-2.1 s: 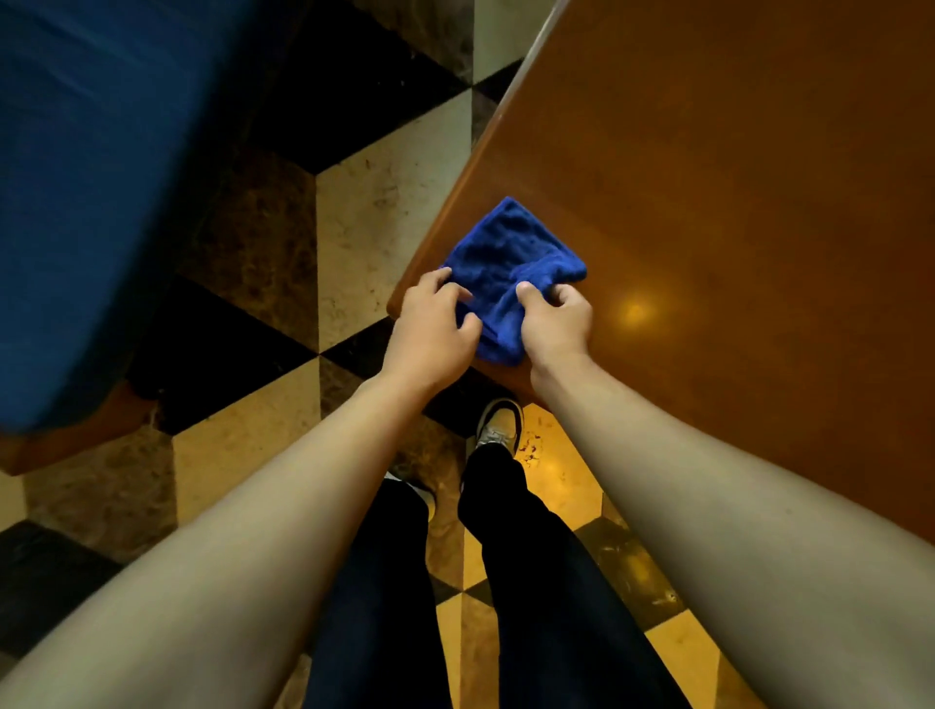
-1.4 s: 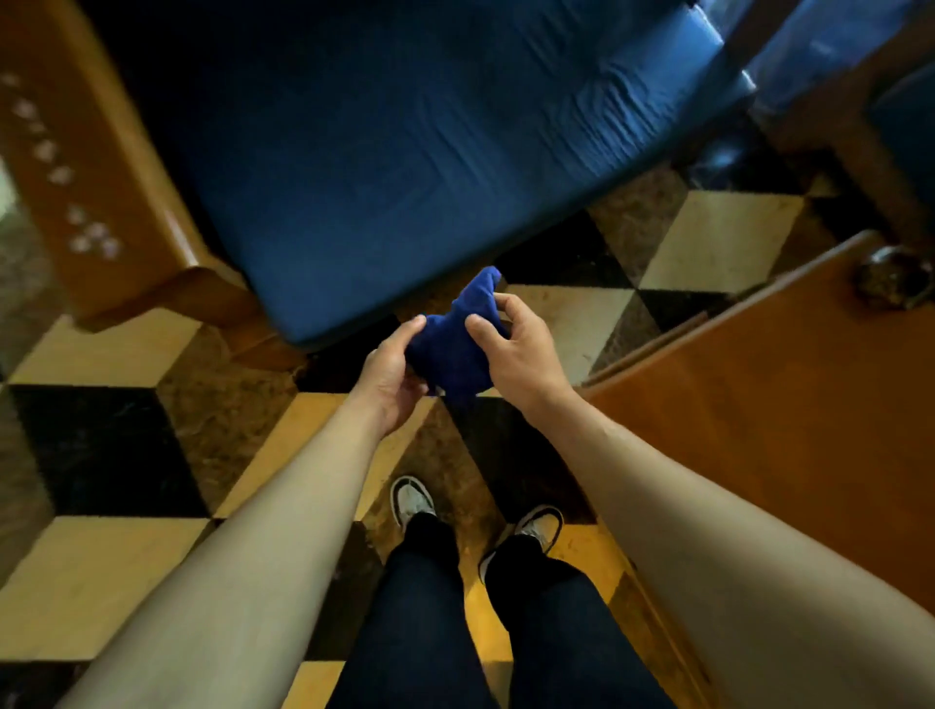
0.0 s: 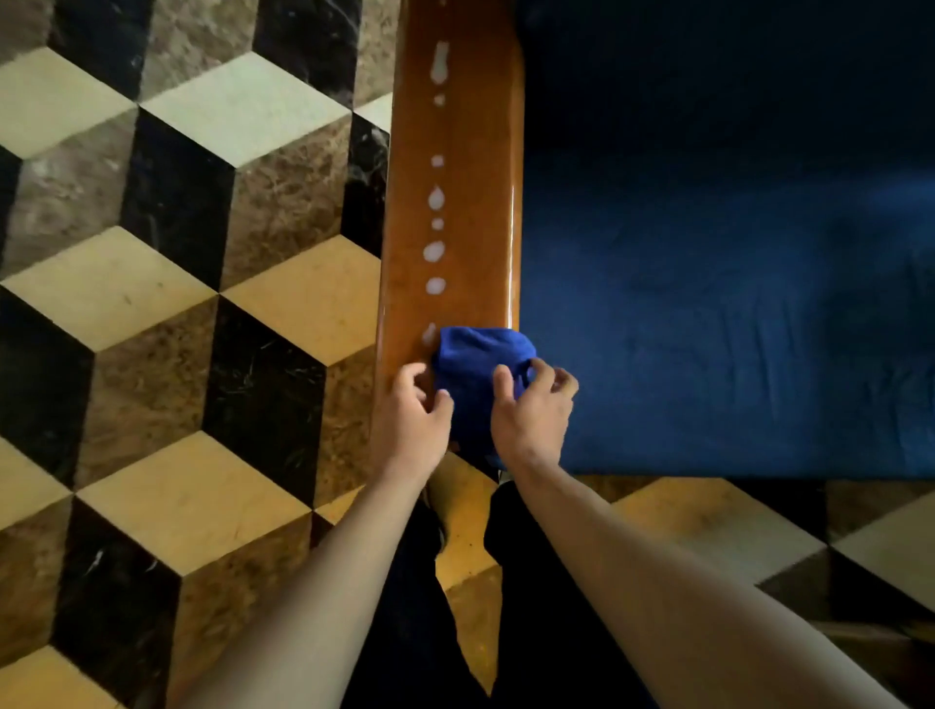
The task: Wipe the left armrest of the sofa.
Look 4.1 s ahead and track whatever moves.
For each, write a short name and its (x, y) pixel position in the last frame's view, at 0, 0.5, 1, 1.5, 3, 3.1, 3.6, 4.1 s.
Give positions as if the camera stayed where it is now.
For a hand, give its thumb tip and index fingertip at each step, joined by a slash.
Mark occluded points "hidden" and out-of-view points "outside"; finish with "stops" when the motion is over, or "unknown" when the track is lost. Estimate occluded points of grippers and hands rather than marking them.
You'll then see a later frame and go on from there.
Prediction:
blue cloth: (479, 374) (505, 309) (446, 390) (412, 414) (502, 251) (474, 285) (409, 182) (505, 101)
left hand: (434, 381)/(417, 363) (353, 337)/(375, 354) (346, 341)/(382, 368) (353, 341)/(386, 374) (361, 228)/(379, 256) (362, 232)/(381, 262) (334, 199)/(364, 218) (412, 108)/(405, 134)
right hand: (496, 368)/(527, 362) (500, 262)/(514, 289) (401, 383)/(440, 329) (376, 447)/(374, 393) (478, 246)/(520, 232) (445, 295)/(508, 252) (380, 209)/(375, 196) (499, 76)/(546, 90)

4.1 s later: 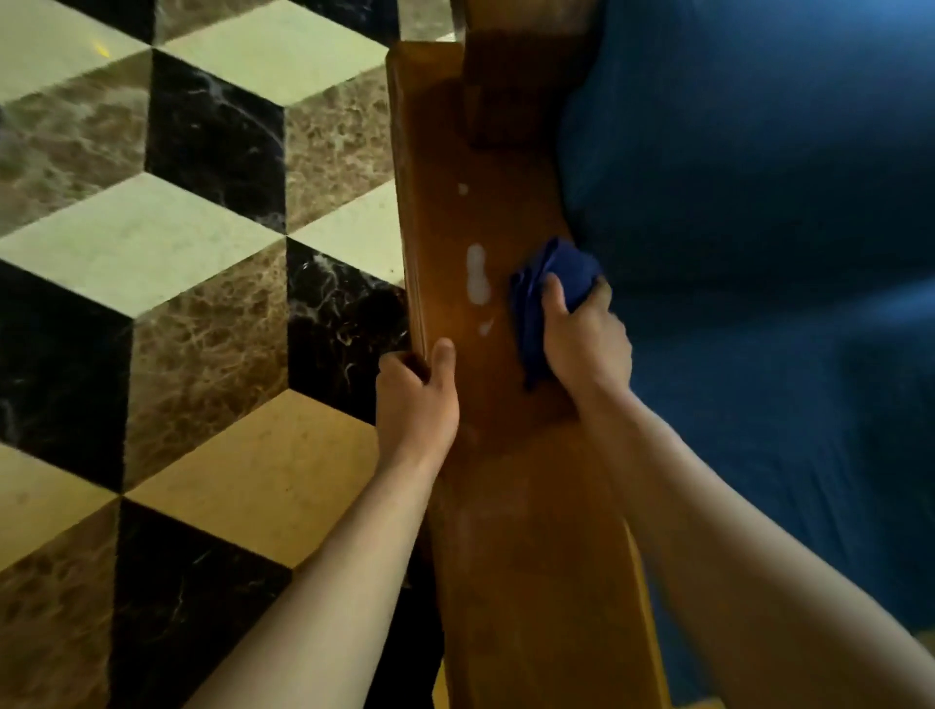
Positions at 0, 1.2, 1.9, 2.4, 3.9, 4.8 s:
blue cloth: (549, 300) (522, 235) (526, 277) (481, 455) (447, 390) (427, 72)
left hand: (441, 335)/(425, 357) (371, 184)/(393, 229) (408, 114)/(422, 169) (409, 311)/(435, 362) (380, 244)/(409, 277) (404, 41)/(408, 71)
right hand: (548, 280)/(594, 280) (499, 208)/(556, 226) (511, 256)/(559, 264) (430, 467)/(504, 417) (403, 394)/(407, 316) (393, 70)/(403, 60)

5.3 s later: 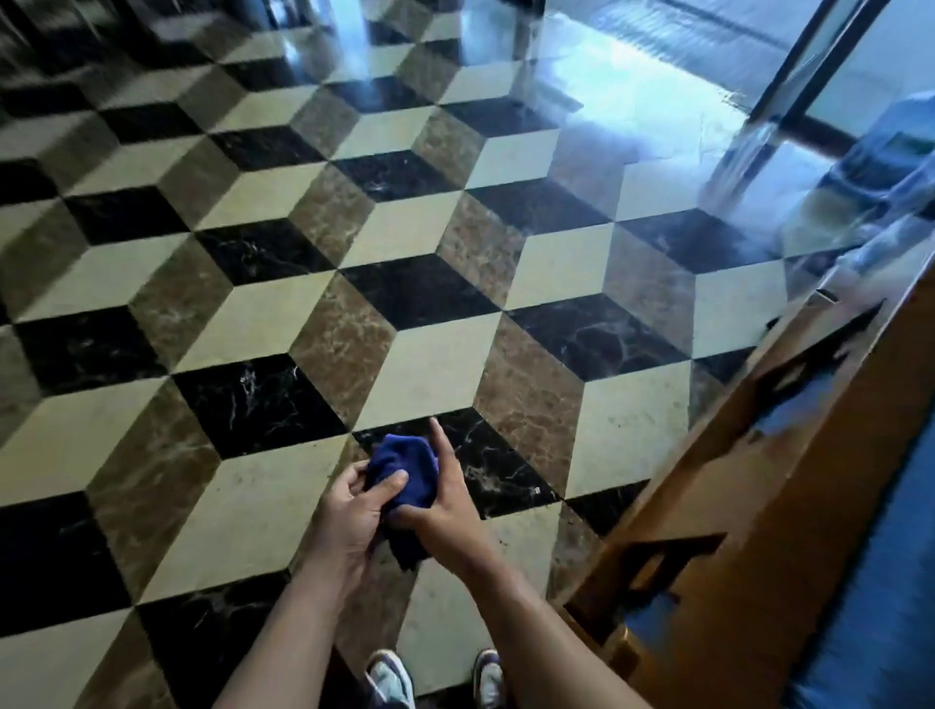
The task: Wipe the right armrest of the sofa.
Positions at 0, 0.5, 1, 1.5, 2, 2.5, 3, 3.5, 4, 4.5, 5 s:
blue cloth: (405, 479) (454, 220) (687, 104) (830, 58) (922, 73) outside outside outside outside outside outside
left hand: (403, 472)/(395, 457) (441, 188)/(444, 176) (690, 84)/(694, 113) (816, 49)/(833, 40) (919, 57)/outside outside outside outside outside outside outside
right hand: (394, 505)/(414, 423) (452, 219)/(466, 205) (723, 53)/(730, 57) (857, 58)/(867, 56) outside outside outside outside outside outside outside

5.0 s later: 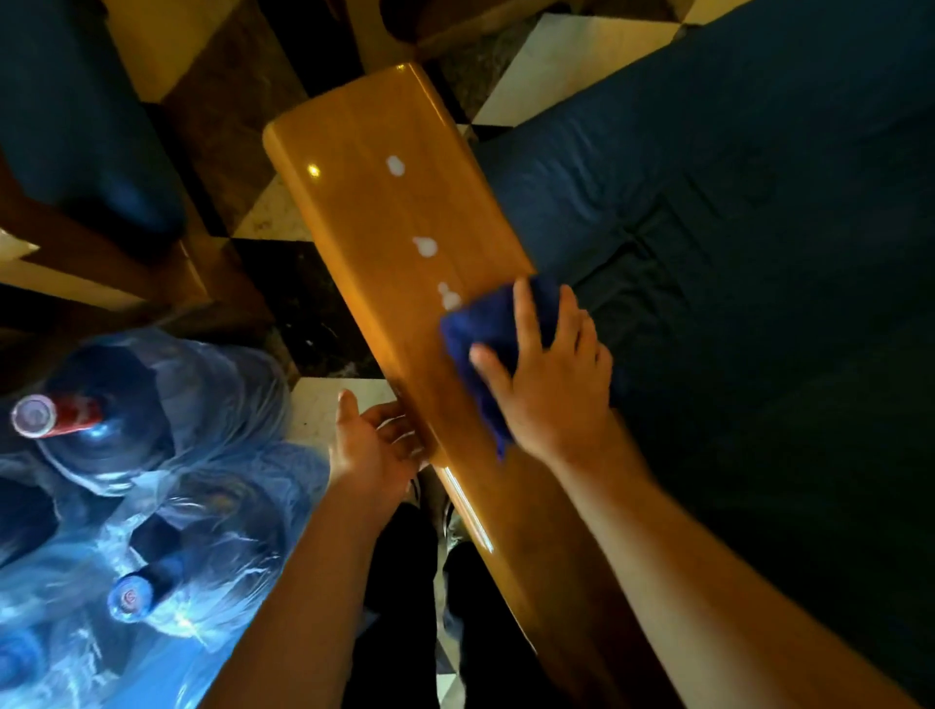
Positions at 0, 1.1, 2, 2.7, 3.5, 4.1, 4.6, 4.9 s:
blue cloth: (504, 346) (423, 363) (482, 308) (336, 136) (386, 294) (466, 418) outside outside
left hand: (353, 390)/(413, 407) (321, 306)/(375, 324) (319, 224)/(355, 247) (289, 193)/(322, 208) (270, 280)/(320, 304) (423, 447)/(438, 427) outside (534, 567)/(535, 581)
right hand: (486, 330)/(527, 288) (397, 406)/(393, 334) (410, 307)/(506, 252) (257, 122)/(341, 127) (371, 349)/(329, 277) (426, 440)/(438, 381) outside outside/(623, 688)

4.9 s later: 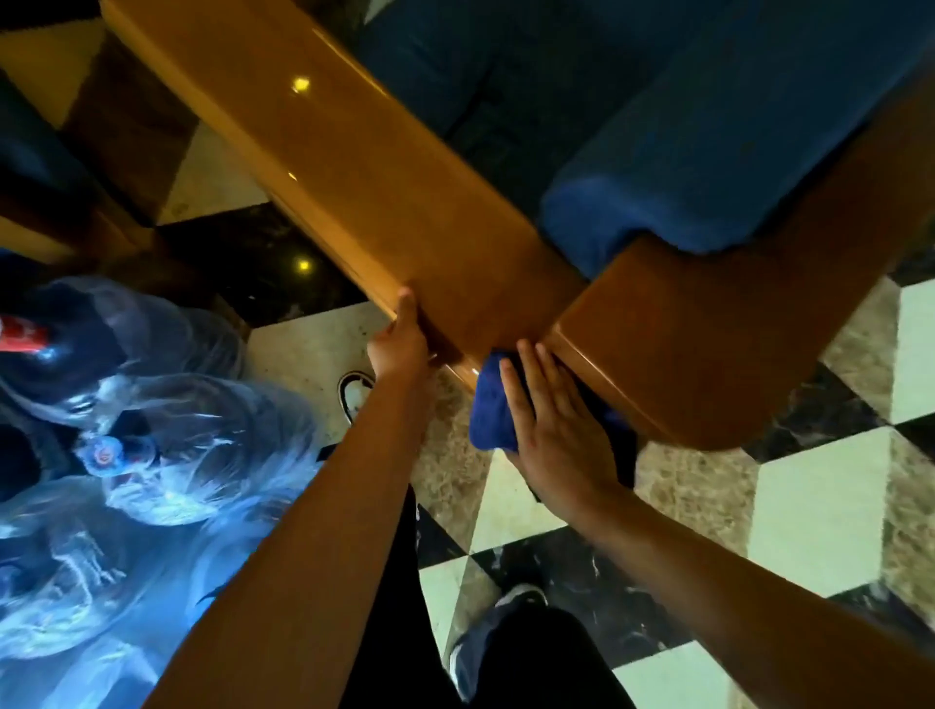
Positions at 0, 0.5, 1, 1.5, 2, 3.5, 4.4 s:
blue cloth: (538, 414) (353, 90) (223, 9) (187, 10) (290, 152) (460, 310) outside
left hand: (415, 288)/(431, 317) (177, 19)/(194, 78) (153, 19)/(170, 55) (140, 58)/(161, 58) (230, 120)/(236, 147) (382, 214)/(381, 257) outside/(163, 40)
right hand: (518, 441)/(514, 362) (292, 60)/(356, 64) (171, 29)/outside (140, 39)/(152, 5) (277, 218)/(253, 132) (425, 345)/(427, 266) outside

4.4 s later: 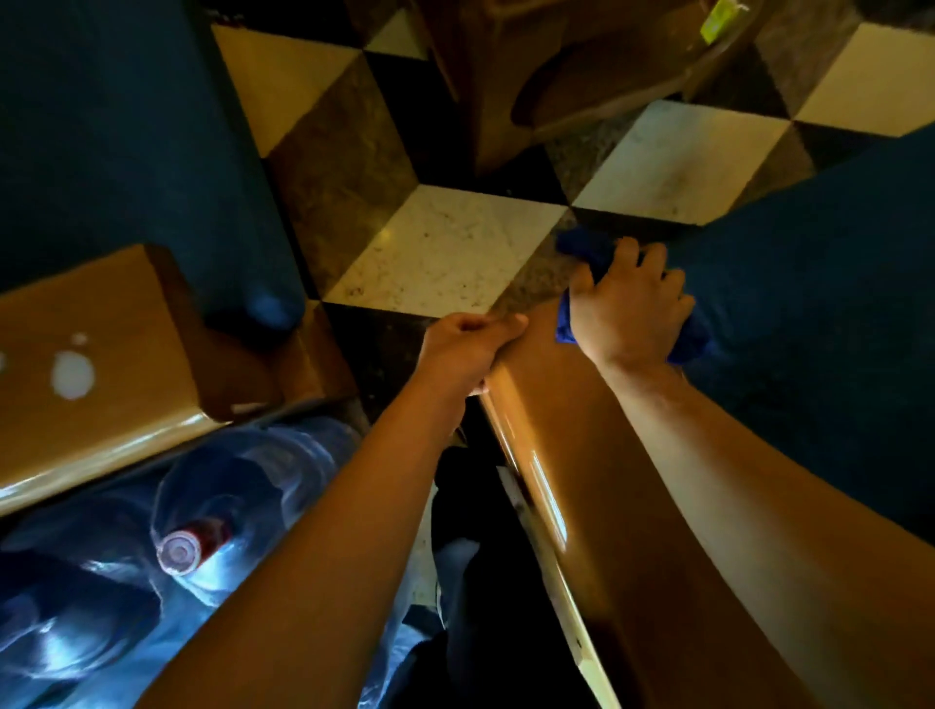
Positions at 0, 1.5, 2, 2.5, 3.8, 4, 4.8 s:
blue cloth: (621, 297) (78, 315) (113, 341) outside outside outside outside
left hand: (526, 317)/(504, 330) outside/(92, 442) (55, 548)/(132, 483) (11, 613)/(73, 539) outside/(24, 514) outside/(34, 513) outside
right hand: (584, 262)/(626, 257) (11, 332)/(81, 297) (187, 410)/(91, 424) (10, 538)/(18, 522) (38, 433)/(3, 457) outside outside

